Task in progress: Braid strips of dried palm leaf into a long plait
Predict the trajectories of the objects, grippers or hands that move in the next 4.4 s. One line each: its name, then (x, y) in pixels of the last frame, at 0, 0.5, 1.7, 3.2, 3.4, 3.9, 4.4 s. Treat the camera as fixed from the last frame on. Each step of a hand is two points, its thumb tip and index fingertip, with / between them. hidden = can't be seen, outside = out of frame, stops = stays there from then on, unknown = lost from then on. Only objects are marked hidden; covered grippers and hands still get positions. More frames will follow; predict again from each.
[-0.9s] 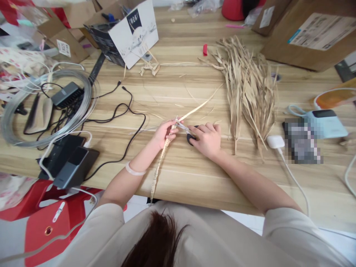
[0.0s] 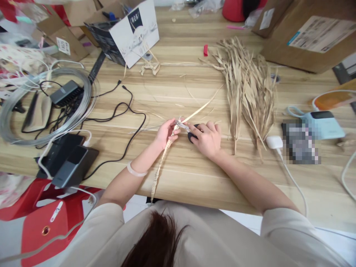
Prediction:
black-handled scissors: (190, 131) (191, 131) (211, 119) (188, 111) stops
left hand: (175, 119)/(183, 120) (173, 118)/(184, 119) (182, 123)/(182, 122) (183, 123)/(183, 122) (184, 123)/(182, 121) (192, 132)/(192, 130) (178, 126)/(178, 110)
right hand: (193, 135)/(187, 124) (194, 134)/(188, 126) (208, 115)/(207, 115) (202, 117)/(198, 115) (202, 118)/(200, 112) (197, 130)/(195, 119) (198, 128)/(194, 130)

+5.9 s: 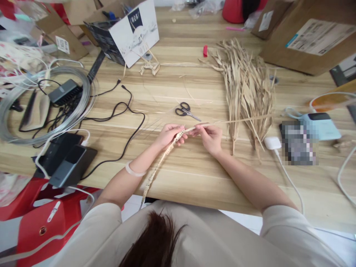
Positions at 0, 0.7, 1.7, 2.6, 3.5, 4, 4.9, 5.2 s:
left hand: (187, 126)/(186, 133) (184, 126)/(181, 132) (191, 133)/(188, 136) (189, 130)/(190, 131) (188, 134)/(190, 127) (187, 133)/(188, 127) (184, 130)/(185, 125) (185, 129)/(186, 124)
right hand: (196, 126)/(193, 130) (203, 119)/(199, 121) (189, 134)/(190, 129) (190, 128)/(195, 130) (188, 131)/(189, 130) (188, 132)/(185, 128) (190, 137)/(185, 136) (187, 132)/(186, 125)

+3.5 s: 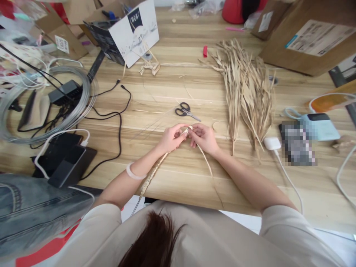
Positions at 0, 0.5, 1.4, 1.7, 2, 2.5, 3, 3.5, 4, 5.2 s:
left hand: (188, 135)/(190, 127) (187, 133)/(188, 127) (183, 130)/(185, 125) (185, 129)/(186, 125) (187, 131)/(189, 126) (187, 130)/(188, 127) (186, 129)/(187, 128) (188, 127)/(185, 131) (190, 130)/(186, 134) (189, 127)/(186, 134)
right hand: (188, 132)/(189, 130) (188, 133)/(185, 128) (190, 137)/(185, 136) (187, 132)/(186, 125) (188, 131)/(187, 129) (190, 132)/(185, 129) (189, 132)/(185, 128) (189, 132)/(186, 130) (189, 134)/(185, 133) (189, 134)/(188, 135)

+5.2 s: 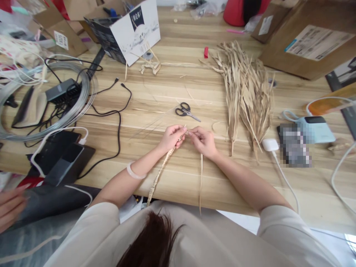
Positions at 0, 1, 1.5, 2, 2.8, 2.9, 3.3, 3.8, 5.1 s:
left hand: (190, 127)/(186, 134) (188, 124)/(184, 132) (189, 126)/(184, 136) (189, 127)/(186, 135) (189, 130)/(187, 131) (188, 129)/(186, 129) (190, 133)/(187, 140) stops

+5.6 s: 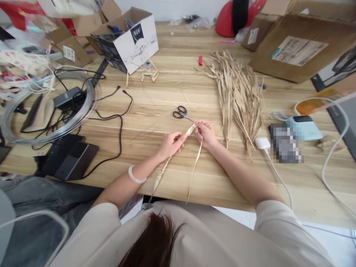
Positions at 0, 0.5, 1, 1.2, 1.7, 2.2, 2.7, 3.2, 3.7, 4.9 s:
braided palm leaf plait: (170, 158) (175, 150) (170, 155) (168, 157) (166, 163) (169, 160) (169, 160) (167, 159) (168, 159) (170, 153)
left hand: (187, 136)/(185, 141) (171, 163)/(168, 155) (154, 185)/(154, 178) (151, 190)/(153, 183) (152, 193)/(157, 199) (157, 191)/(164, 189) (159, 189)/(165, 186) (159, 187)/(164, 188) (159, 190)/(165, 188) (162, 174)/(164, 174)
right hand: (194, 122)/(196, 128) (199, 119)/(201, 124) (194, 125)/(192, 127) (193, 127)/(188, 127) (186, 133)/(184, 133) (178, 138)/(181, 141) (174, 145)/(181, 148) (170, 153)/(174, 151) (172, 153)/(172, 151) (172, 149)/(176, 148)

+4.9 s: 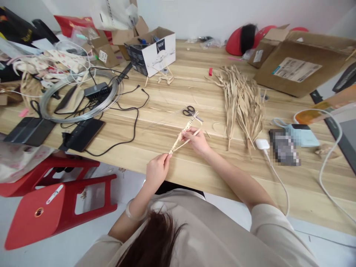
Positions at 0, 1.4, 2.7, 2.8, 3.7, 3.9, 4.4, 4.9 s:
braided palm leaf plait: (179, 139) (182, 139) (180, 142) (180, 142) (176, 141) (175, 140) (170, 154) (168, 141)
left hand: (170, 156)/(170, 159) (173, 156)/(173, 162) (174, 158)/(172, 166) (173, 158)/(172, 166) (171, 159)/(169, 169) (170, 159)/(169, 168) (171, 143)/(169, 149) (183, 122)/(180, 126)
right hand: (182, 133)/(184, 135) (190, 126)/(189, 127) (180, 139)/(181, 140) (180, 140)/(181, 140) (177, 144)/(178, 142) (178, 143)/(177, 141) (178, 141)/(178, 140) (179, 137)/(176, 135)

